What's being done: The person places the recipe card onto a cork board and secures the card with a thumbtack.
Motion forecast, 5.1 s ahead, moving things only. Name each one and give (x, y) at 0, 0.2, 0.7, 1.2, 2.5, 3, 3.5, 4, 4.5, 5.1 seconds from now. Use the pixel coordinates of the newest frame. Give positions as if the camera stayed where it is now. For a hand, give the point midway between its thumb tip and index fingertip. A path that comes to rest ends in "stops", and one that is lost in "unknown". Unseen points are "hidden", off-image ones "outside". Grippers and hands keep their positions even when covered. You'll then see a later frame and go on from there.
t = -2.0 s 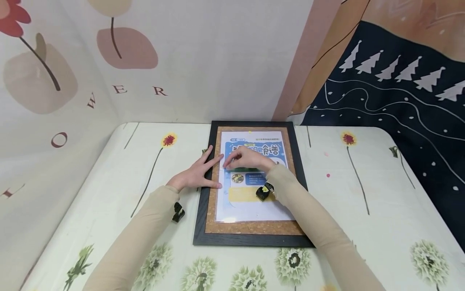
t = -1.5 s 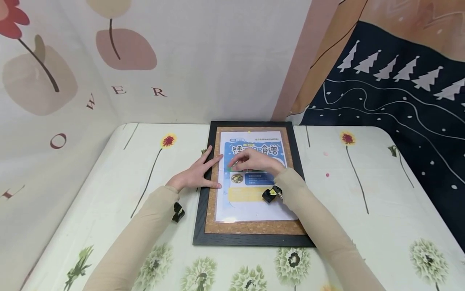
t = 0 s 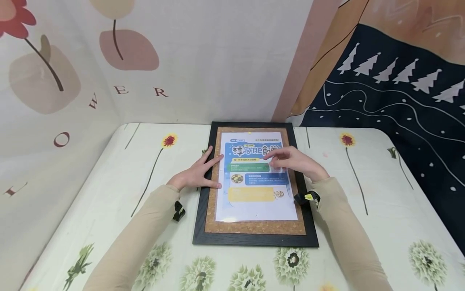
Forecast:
magenta thumbtack: (327, 176) (327, 176) (327, 176) (327, 176) (327, 176) (327, 176) (324, 176) (321, 174) (315, 169) (308, 166)
right hand: (261, 161) (266, 159) (279, 157) (294, 159) (320, 170) (320, 175) (318, 175) (313, 169) (309, 166) (301, 164)

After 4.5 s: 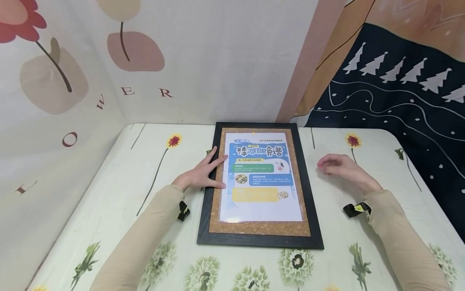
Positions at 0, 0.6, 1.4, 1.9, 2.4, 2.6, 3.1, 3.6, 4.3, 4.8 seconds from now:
magenta thumbtack: (320, 170) (313, 166) (298, 172) (289, 174) (281, 178) (279, 180) (271, 191) (265, 201) (262, 208) (261, 210)
right hand: (313, 167) (306, 165) (289, 169) (280, 173) (272, 178) (271, 181) (263, 191) (257, 202) (254, 212) (253, 215)

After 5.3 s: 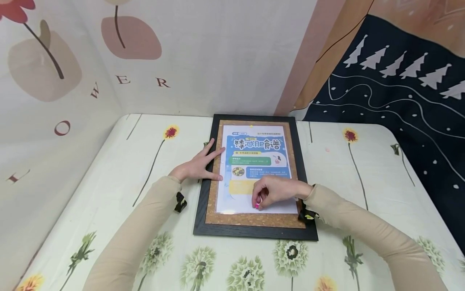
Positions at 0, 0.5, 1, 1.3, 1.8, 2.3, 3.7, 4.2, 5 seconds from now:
right hand: (250, 210) (250, 207) (250, 208) (249, 208) (249, 208) (249, 208) (250, 207) (255, 200) (275, 180)

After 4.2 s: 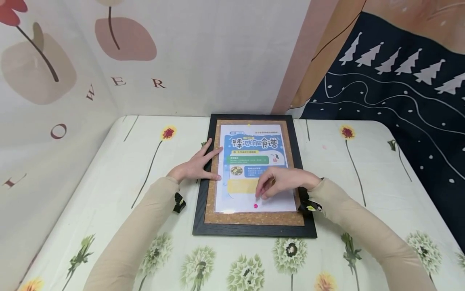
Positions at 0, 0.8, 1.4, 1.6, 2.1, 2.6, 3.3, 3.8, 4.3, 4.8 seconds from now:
right hand: (254, 199) (273, 179) (290, 166) (293, 164) (304, 157) (314, 150) (321, 145) (317, 146) (313, 144) (311, 142)

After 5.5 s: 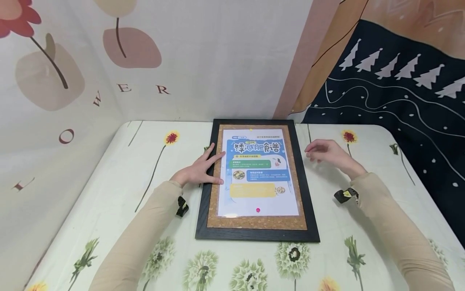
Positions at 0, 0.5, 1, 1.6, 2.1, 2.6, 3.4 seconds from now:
pale pink thumbtack: (307, 154) (298, 159) (291, 163) (289, 165) stops
right hand: (301, 152) (291, 158) (286, 162) (283, 166) stops

